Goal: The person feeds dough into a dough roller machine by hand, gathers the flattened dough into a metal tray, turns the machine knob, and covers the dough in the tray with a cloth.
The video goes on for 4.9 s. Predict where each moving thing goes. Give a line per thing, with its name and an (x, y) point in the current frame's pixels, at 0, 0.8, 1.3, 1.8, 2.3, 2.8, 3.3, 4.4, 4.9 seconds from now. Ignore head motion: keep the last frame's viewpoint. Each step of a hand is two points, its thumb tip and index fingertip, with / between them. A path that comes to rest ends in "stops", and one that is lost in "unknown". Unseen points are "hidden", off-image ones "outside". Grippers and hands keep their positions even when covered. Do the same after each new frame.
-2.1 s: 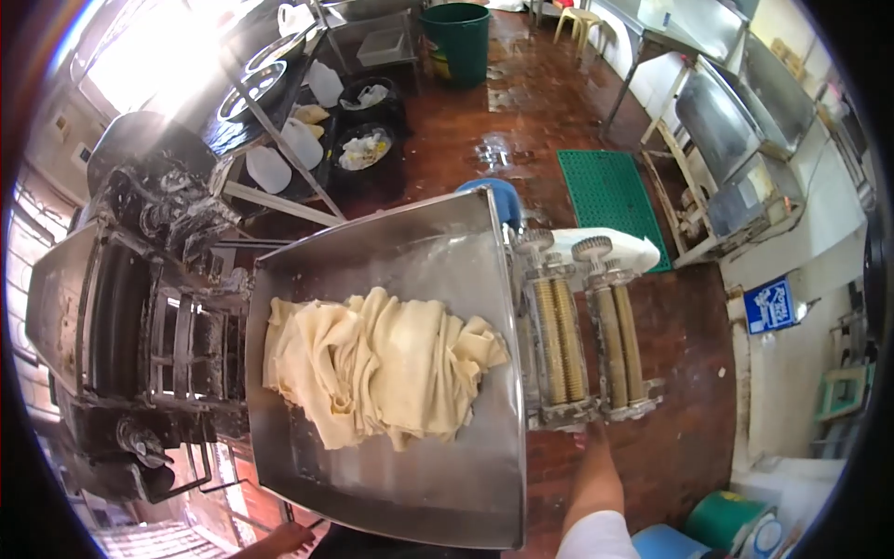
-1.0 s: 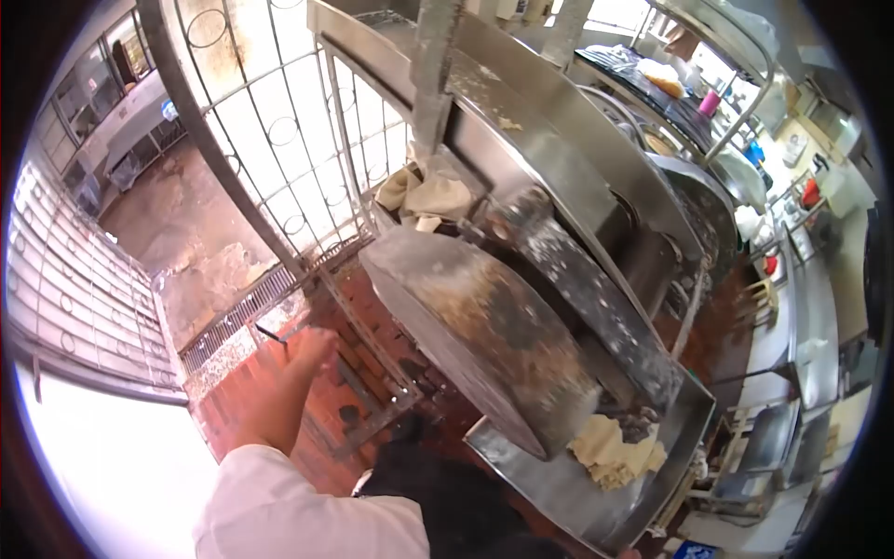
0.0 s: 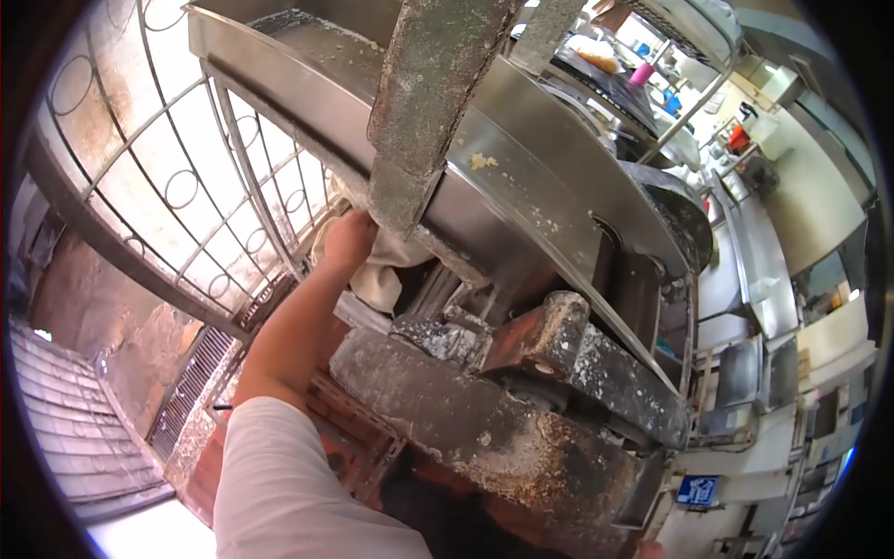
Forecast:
off-white cloth with faded green print: (380, 266) (252, 236) (140, 393) hidden outside outside outside (719, 527) (637, 505)
left hand: (373, 225)/(369, 224) (145, 142)/(163, 121) unknown
right hand: (644, 540)/(640, 543) (628, 540)/(628, 539) (694, 523)/(695, 511) outside outside outside outside (729, 500)/(726, 497) (624, 507)/(620, 501)

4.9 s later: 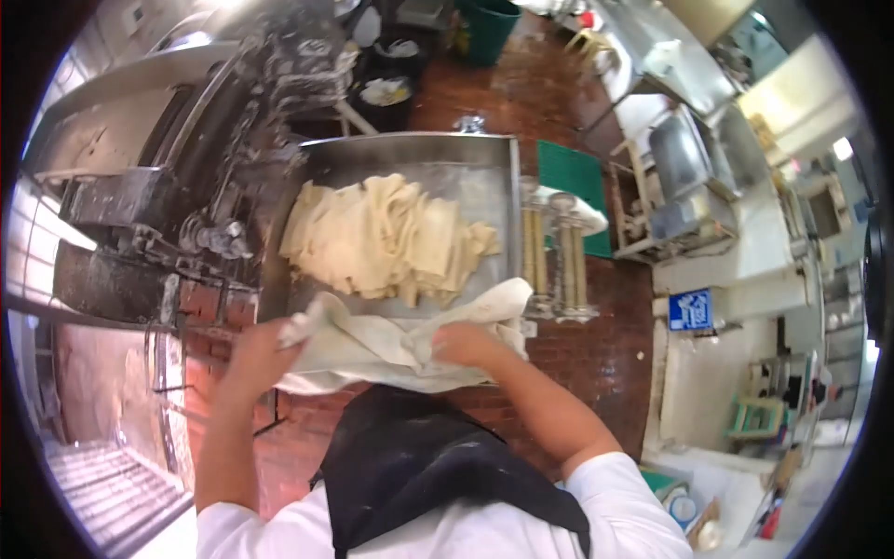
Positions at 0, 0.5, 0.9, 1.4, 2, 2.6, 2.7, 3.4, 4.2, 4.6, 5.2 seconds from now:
off-white cloth with faded green print: (398, 347) (407, 330) (400, 329) (401, 326) (400, 347) (395, 326) (399, 326) (412, 345) (402, 337) (384, 313) (378, 219)
left hand: (304, 343)/(299, 332) (312, 318)/(306, 315) (311, 324)/(306, 318) (315, 333)/(313, 323) (332, 338)/(330, 326) (422, 347)/(397, 317) (440, 352)/(417, 320) (426, 343)/(401, 315) (346, 321)/(359, 304) (279, 274)/(268, 280) (313, 196)/(284, 181)
right hand: (437, 355)/(438, 346) (437, 263)/(441, 259) (430, 263)/(435, 261) (433, 269)/(438, 269) (433, 221)/(429, 227) (568, 341)/(564, 331) (580, 353)/(574, 344) (625, 368)/(623, 361) (431, 347)/(428, 332) (495, 275)/(492, 265) (448, 193)/(455, 163)

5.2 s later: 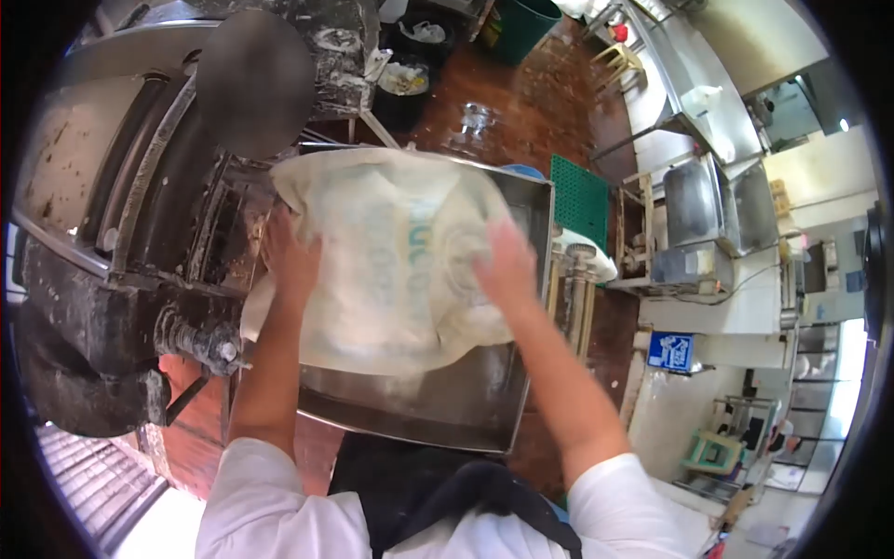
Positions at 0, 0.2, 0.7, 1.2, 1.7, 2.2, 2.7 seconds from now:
off-white cloth with faded green print: (388, 263) (396, 276) (401, 275) (430, 294) stops
left hand: (315, 233)/(279, 210) (308, 296)/(283, 290) (297, 299)/(307, 303) (294, 315)/(300, 321) (492, 351)/(481, 332) (645, 384)/(643, 378) (694, 305)/(690, 300)
right hand: (480, 258)/(494, 223) (463, 333)/(485, 311) (481, 355)/(483, 352) (470, 403)/(469, 392) (606, 464)/(605, 453) (676, 438)/(674, 431) (702, 377)/(700, 374)

